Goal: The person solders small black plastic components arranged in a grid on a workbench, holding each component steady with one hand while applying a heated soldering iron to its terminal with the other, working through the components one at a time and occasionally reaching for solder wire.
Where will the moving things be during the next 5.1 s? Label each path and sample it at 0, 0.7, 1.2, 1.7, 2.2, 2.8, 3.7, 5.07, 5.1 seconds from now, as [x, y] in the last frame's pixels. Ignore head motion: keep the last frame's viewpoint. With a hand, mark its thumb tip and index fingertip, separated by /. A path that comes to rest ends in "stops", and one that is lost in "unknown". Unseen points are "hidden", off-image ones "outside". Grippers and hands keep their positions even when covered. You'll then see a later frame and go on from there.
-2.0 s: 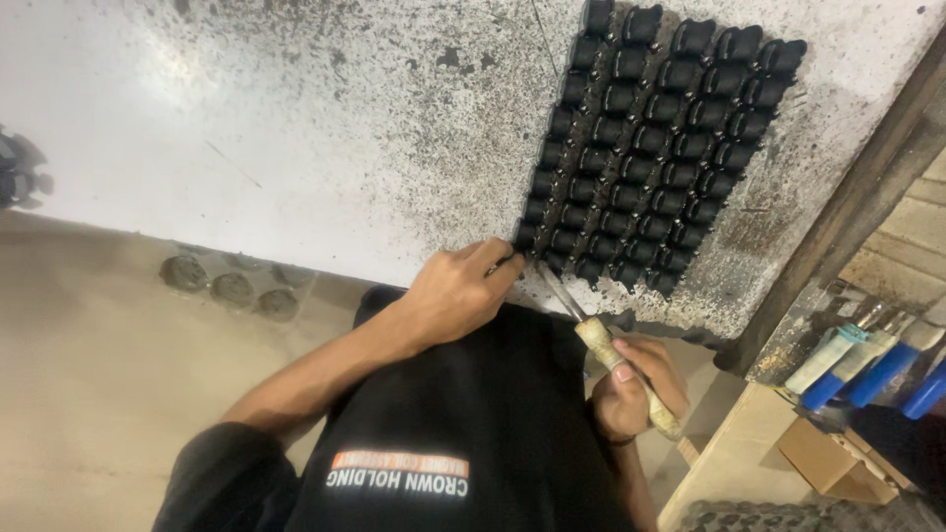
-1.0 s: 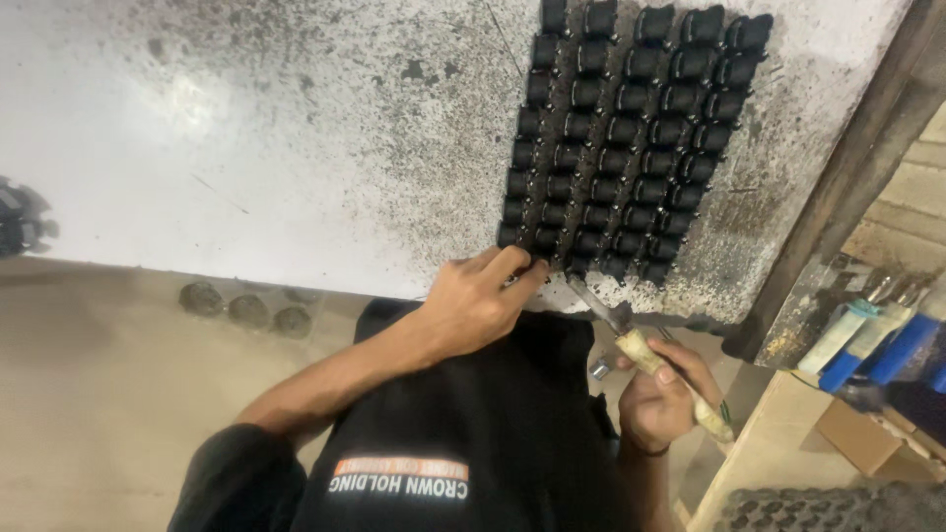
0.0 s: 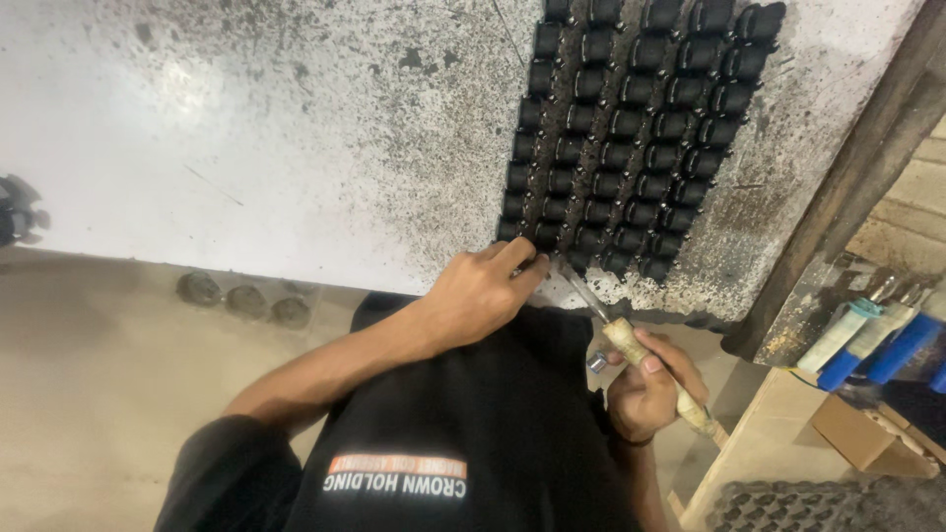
soldering iron with cream taped handle: [627, 341] [620, 341] [684, 338] [632, 322] [633, 317] [630, 317] [638, 322] [644, 288] [644, 287]
left hand: [522, 288]/[540, 258] [520, 282]/[542, 258] [518, 289]/[539, 261] [525, 264]/[548, 235] [540, 269]/[550, 243] [532, 259]/[552, 236] [545, 264]/[558, 228] [542, 236]/[561, 207] [542, 236]/[561, 206]
right hand: [650, 363]/[639, 335] [649, 361]/[640, 337] [721, 367]/[720, 340] [661, 345]/[655, 323] [667, 337]/[657, 314] [659, 341]/[658, 318] [669, 345]/[667, 321] [680, 309]/[668, 286] [680, 309]/[668, 287]

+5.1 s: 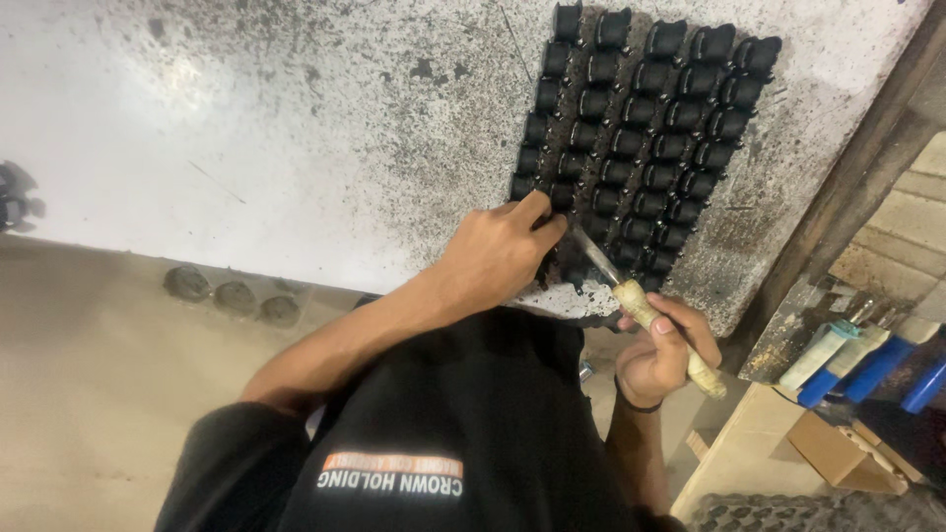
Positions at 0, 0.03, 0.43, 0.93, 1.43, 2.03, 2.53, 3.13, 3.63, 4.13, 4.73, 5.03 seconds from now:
soldering iron with cream taped handle: [636, 301] [635, 300] [633, 302] [637, 302] [630, 305] [653, 284] [640, 271] [657, 259] [655, 265] [643, 266] [635, 267] [681, 261]
left hand: [539, 247]/[559, 219] [539, 246]/[559, 219] [539, 243]/[560, 218] [547, 242]/[562, 219] [543, 238]/[558, 218] [546, 260]/[562, 222] [550, 215]/[562, 196] [551, 212]/[560, 197] [549, 206]/[562, 194] [553, 206]/[565, 191] [551, 204]/[566, 186] [559, 212]/[569, 194]
right hand: [670, 324]/[658, 301] [670, 324]/[659, 301] [664, 324]/[655, 301] [666, 328]/[660, 304] [657, 329]/[654, 304] [689, 313]/[682, 288] [662, 295]/[659, 270] [695, 278]/[681, 255] [686, 289]/[676, 263] [674, 292]/[668, 268] [657, 293]/[656, 267] [715, 288]/[711, 261]

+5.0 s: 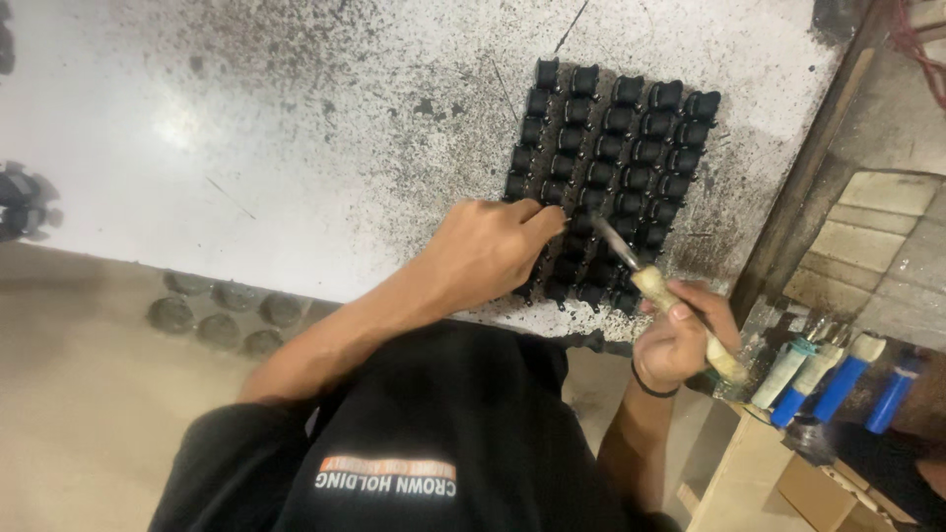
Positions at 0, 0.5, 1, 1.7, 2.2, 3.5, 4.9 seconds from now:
soldering iron with cream taped handle: [653, 287] [625, 273] [622, 271] [624, 268] [628, 270] [646, 279] [774, 347]
white soldering iron with teal collar: [791, 362] [791, 362] [791, 362] [791, 362] [791, 362] [791, 362] [763, 351]
left hand: [542, 236]/[551, 220] [534, 206]/[556, 189] [541, 208]/[548, 202] [541, 205]/[546, 200] [545, 201]/[547, 200] [551, 197]/[553, 191] [569, 358]/[577, 351]
right hand: [685, 311]/[680, 287] [652, 293]/[647, 271] [650, 291]/[642, 269] [651, 287]/[644, 267] [650, 291]/[647, 269] [671, 304]/[671, 279] [734, 360]/[757, 363]

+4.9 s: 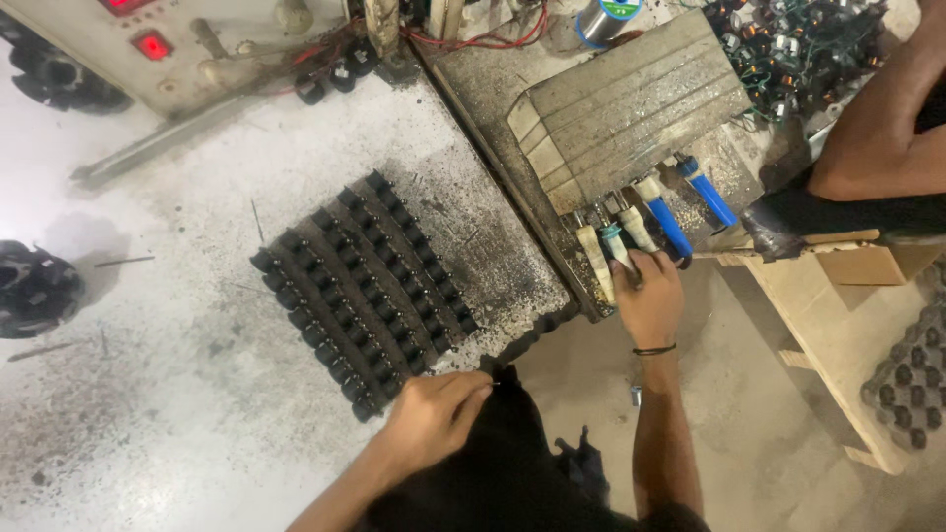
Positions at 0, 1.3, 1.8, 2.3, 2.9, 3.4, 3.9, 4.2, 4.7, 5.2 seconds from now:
white soldering iron with teal collar: [616, 247] [467, 261] [423, 197] [408, 214] [408, 213] [405, 213] [405, 212] [423, 226] stops
left hand: [485, 393]/[485, 383] [476, 294]/[484, 282] [270, 226]/[276, 205] [304, 231]/[309, 220] [311, 228]/[312, 226] [302, 228]/[306, 221] [307, 221]/[308, 220] [305, 236]/[301, 229] [328, 250]/[330, 236] [330, 252]/[333, 238]
right hand: [617, 266]/[630, 254] [516, 296]/[487, 241] [428, 185]/[415, 176] [411, 216]/[404, 199] [411, 210]/[404, 196] [406, 212]/[400, 196] [405, 213]/[397, 197] [426, 225]/[417, 207] [425, 230]/[418, 214] [432, 226]/[423, 210]

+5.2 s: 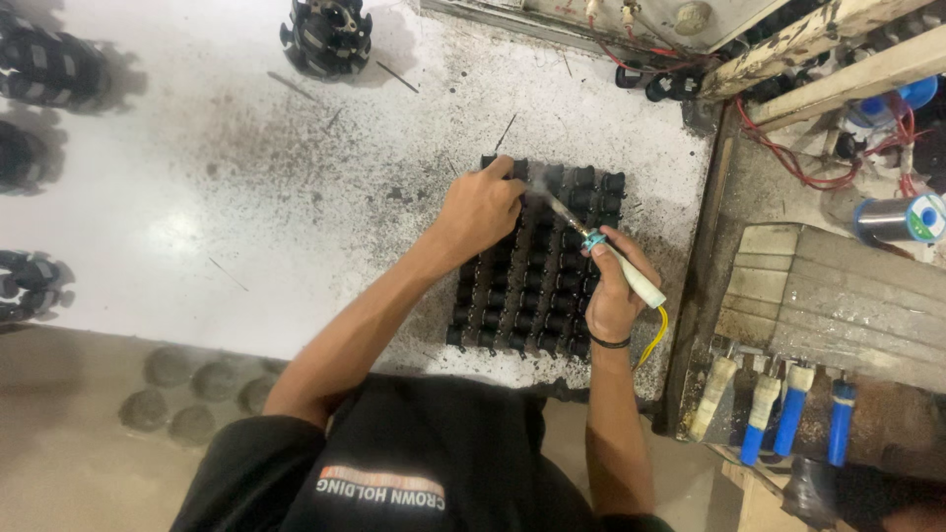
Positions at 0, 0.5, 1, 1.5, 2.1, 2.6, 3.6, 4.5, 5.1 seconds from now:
white soldering iron with teal collar: [599, 244] [595, 246] [596, 245] [594, 272] [589, 271] [590, 273] [589, 270] [582, 297] [580, 301]
left hand: [510, 197]/[519, 189] [511, 195]/[522, 187] [518, 187]/[532, 174] [504, 206]/[511, 191] [514, 225]/[514, 218] [505, 219]/[518, 210] [507, 213]/[518, 198] [503, 239]/[515, 229] [504, 241]/[514, 233]
right hand: [603, 249]/[607, 232] [594, 251]/[598, 234] [599, 247]/[602, 230] [597, 274]/[603, 257] [592, 272]/[596, 255] [590, 273]/[596, 256] [591, 271]/[596, 253] [582, 301]/[588, 284] [583, 303]/[588, 284]

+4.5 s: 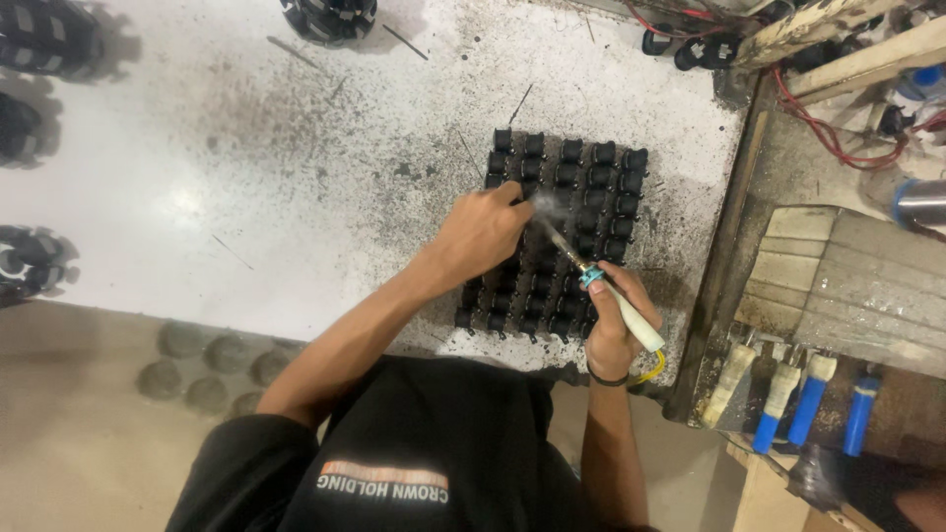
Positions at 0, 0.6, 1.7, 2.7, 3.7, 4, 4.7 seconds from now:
white soldering iron with teal collar: [596, 279] [594, 283] [594, 280] [634, 209] [640, 211] [638, 210] [631, 233]
left hand: [515, 217]/[528, 207] [516, 219]/[527, 211] [509, 217]/[521, 204] [567, 144]/[575, 140] [569, 143]/[578, 141] [573, 144]/[578, 140] [557, 170]/[565, 164]
right hand: [596, 283]/[603, 266] [597, 286]/[603, 266] [595, 284]/[600, 265] [644, 207]/[644, 196] [654, 204]/[652, 192] [651, 205]/[651, 192] [642, 228]/[641, 217]

